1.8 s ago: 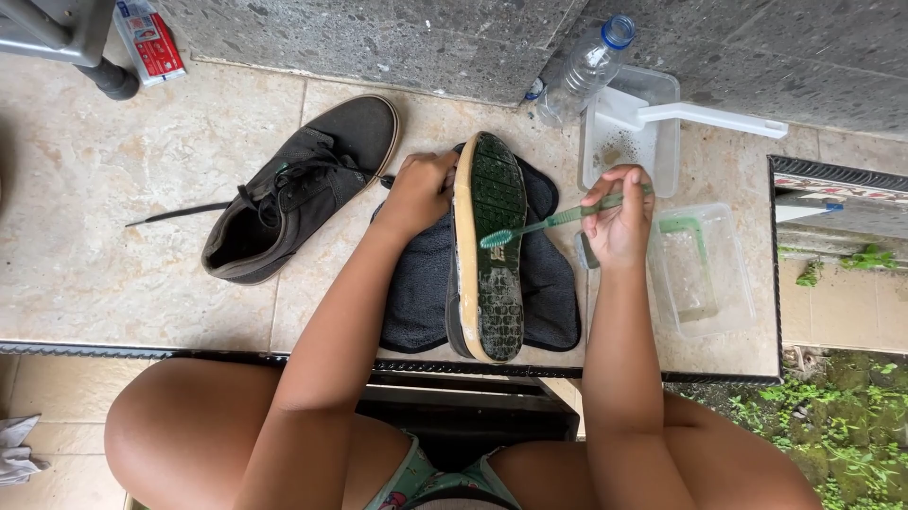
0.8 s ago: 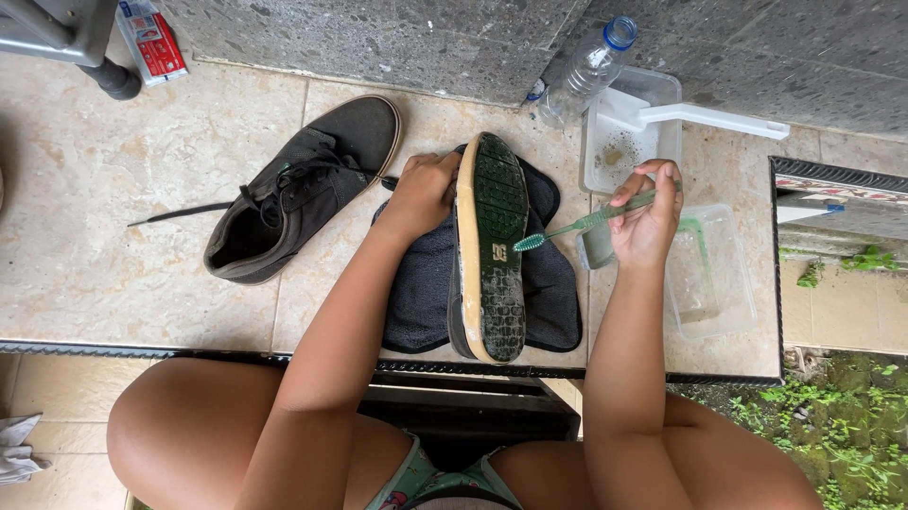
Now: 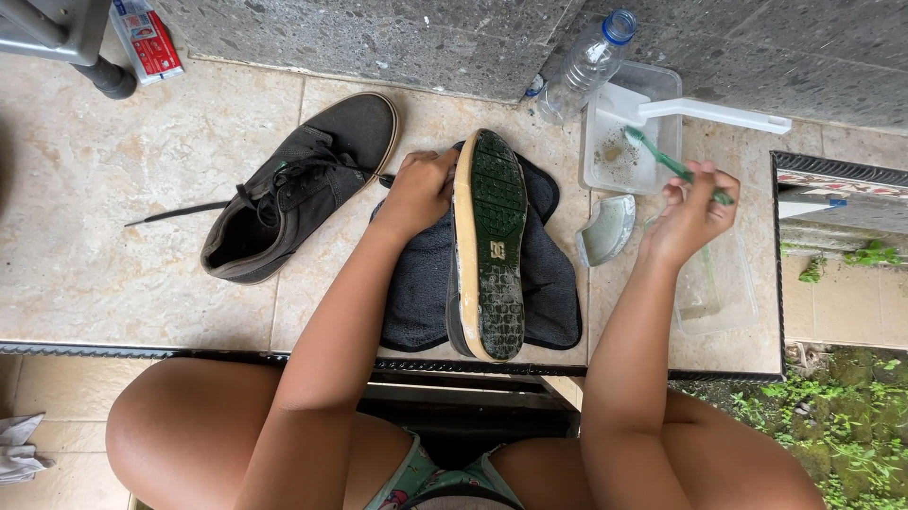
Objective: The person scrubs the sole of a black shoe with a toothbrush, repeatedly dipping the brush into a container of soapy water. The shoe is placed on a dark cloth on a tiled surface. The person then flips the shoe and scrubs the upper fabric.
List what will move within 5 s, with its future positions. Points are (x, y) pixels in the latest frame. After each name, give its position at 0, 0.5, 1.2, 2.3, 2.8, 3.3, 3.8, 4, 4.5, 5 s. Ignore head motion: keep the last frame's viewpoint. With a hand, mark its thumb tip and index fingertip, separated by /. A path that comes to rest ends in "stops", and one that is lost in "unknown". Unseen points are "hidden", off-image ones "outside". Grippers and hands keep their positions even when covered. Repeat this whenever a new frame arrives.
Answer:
green toothbrush: (678, 167) (676, 168) (684, 178) (558, 218) (560, 225) (617, 192) (684, 172) (679, 173) (673, 179) (564, 227)
right hand: (710, 162)/(701, 177) (696, 161)/(692, 162) (735, 177)/(728, 180) (596, 189)/(594, 172) (598, 194)/(593, 187) (685, 178)/(691, 168) (725, 171)/(720, 174) (730, 173)/(717, 176) (738, 176)/(732, 174) (619, 187)/(609, 192)

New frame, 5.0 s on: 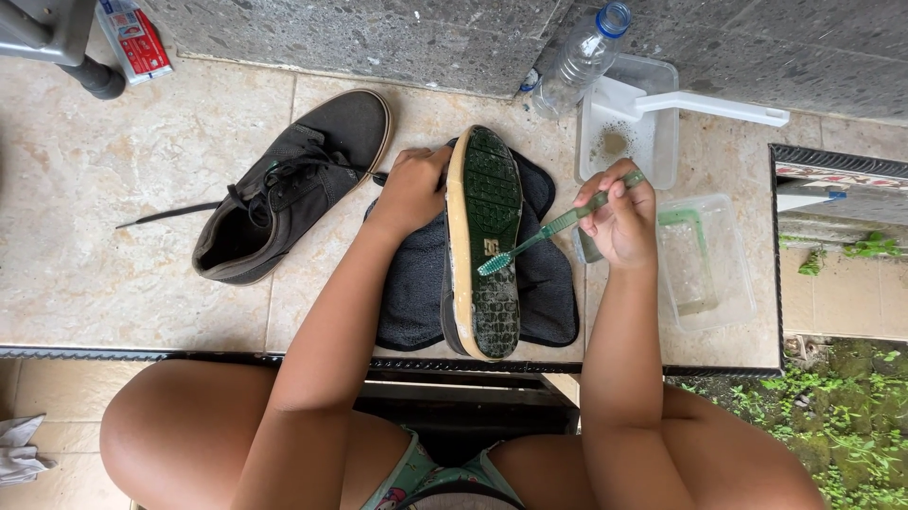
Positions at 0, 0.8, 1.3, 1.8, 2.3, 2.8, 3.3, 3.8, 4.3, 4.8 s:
green toothbrush: (562, 222) (575, 224) (594, 215) (583, 213) (604, 205) (689, 166) (678, 172) (684, 169) (550, 227) (546, 233)
right hand: (617, 181)/(607, 186) (620, 185)/(614, 188) (641, 170)/(635, 173) (624, 167)/(620, 166) (658, 161)/(650, 158) (734, 169)/(733, 175) (718, 165)/(715, 175) (748, 172)/(725, 178) (602, 176)/(593, 193) (595, 186)/(587, 199)

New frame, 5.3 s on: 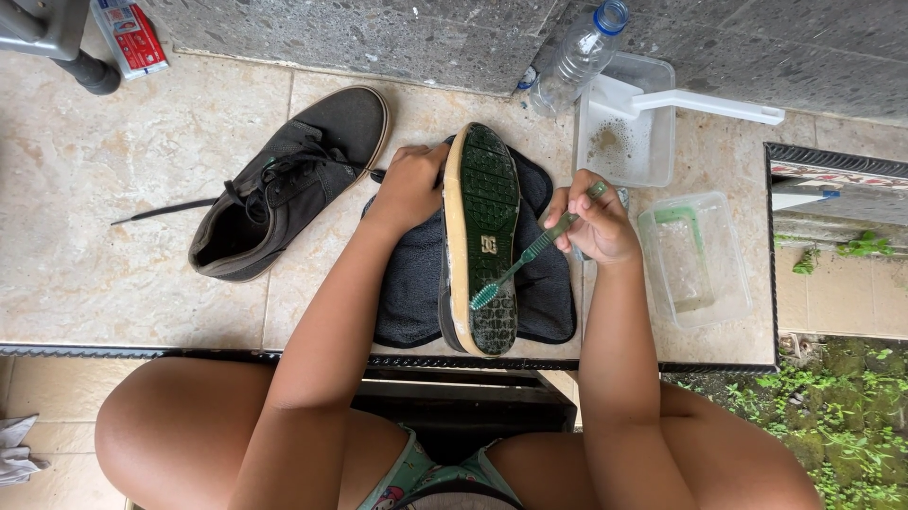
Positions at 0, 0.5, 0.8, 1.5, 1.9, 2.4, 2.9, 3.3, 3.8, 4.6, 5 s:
green toothbrush: (539, 244) (543, 233) (548, 241) (551, 226) (561, 240) (564, 231) (677, 159) (662, 163) (669, 175) (571, 224) (545, 249)
right hand: (580, 198)/(576, 211) (589, 188)/(583, 201) (589, 196)/(586, 209) (591, 181)/(586, 194) (586, 184)/(585, 200) (594, 174)/(592, 190) (720, 162)/(720, 174) (688, 153)/(695, 164) (694, 169)/(704, 163) (610, 185)/(611, 183) (573, 212)/(573, 210)

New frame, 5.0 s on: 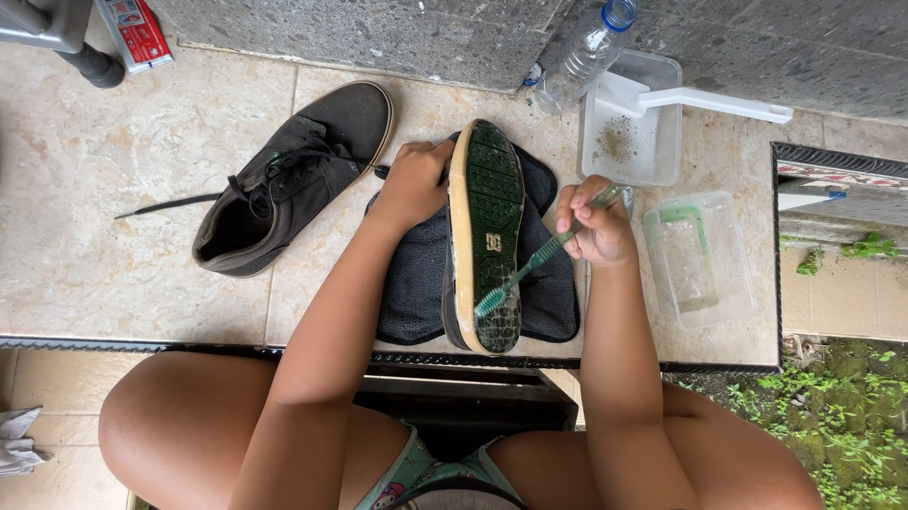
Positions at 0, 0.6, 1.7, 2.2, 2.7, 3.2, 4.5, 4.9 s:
green toothbrush: (549, 248) (545, 259) (548, 257) (545, 262) (678, 150) (671, 162) (615, 224) (572, 251)
right hand: (578, 210)/(578, 209) (568, 225)/(564, 224) (570, 223)/(567, 223) (567, 225)/(562, 229) (712, 164)/(715, 173) (704, 155)/(699, 161) (684, 179)/(666, 180) (604, 208)/(609, 201)

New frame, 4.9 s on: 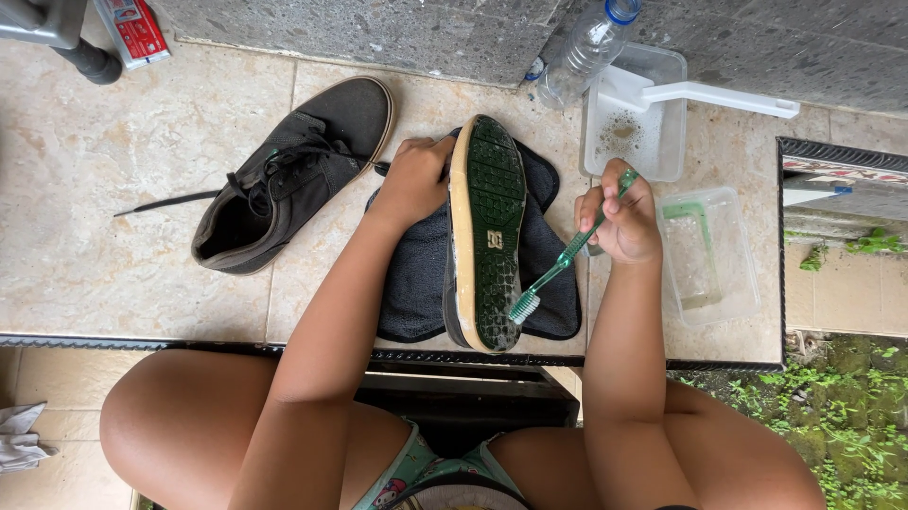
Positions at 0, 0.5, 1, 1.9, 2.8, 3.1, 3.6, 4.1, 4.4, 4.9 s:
green toothbrush: (573, 246) (560, 242) (573, 226) (684, 160) (691, 173) (677, 200) (579, 216) (582, 213) (591, 218) (607, 193)
right hand: (606, 203)/(611, 196) (581, 204)/(597, 196) (595, 186)/(612, 181) (721, 182)/(732, 188) (746, 183)/(746, 185) (729, 194)/(743, 205) (611, 178)/(611, 177) (619, 177)/(616, 177) (624, 181)/(620, 182) (650, 169)/(650, 169)

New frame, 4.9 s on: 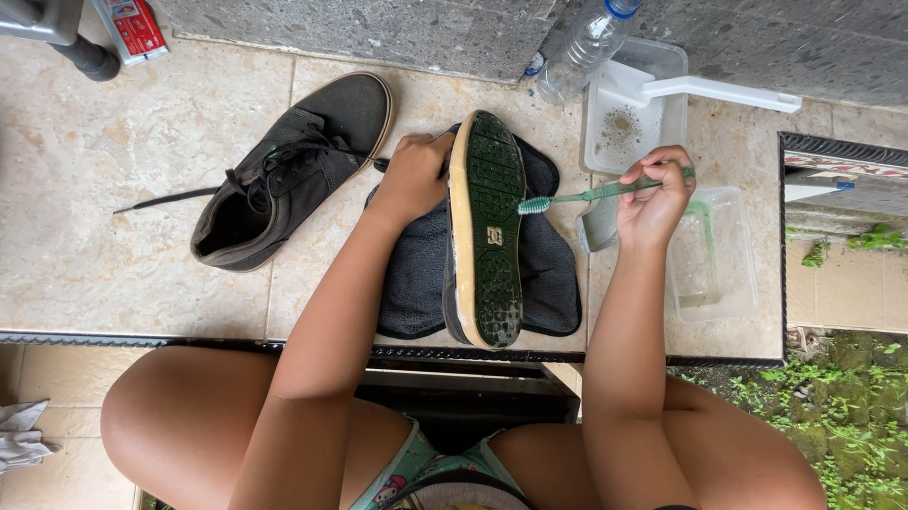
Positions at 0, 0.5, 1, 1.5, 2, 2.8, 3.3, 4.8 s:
green toothbrush: (607, 190) (688, 154) (682, 156) (673, 165) (580, 242) (583, 246) (575, 260) (683, 161)
right hand: (651, 165)/(651, 165) (731, 163)/(736, 159) (717, 155)/(718, 151) (720, 164)/(734, 160) (614, 204)/(611, 197) (615, 204)/(616, 198) (605, 218)/(597, 211) (716, 164)/(707, 155)

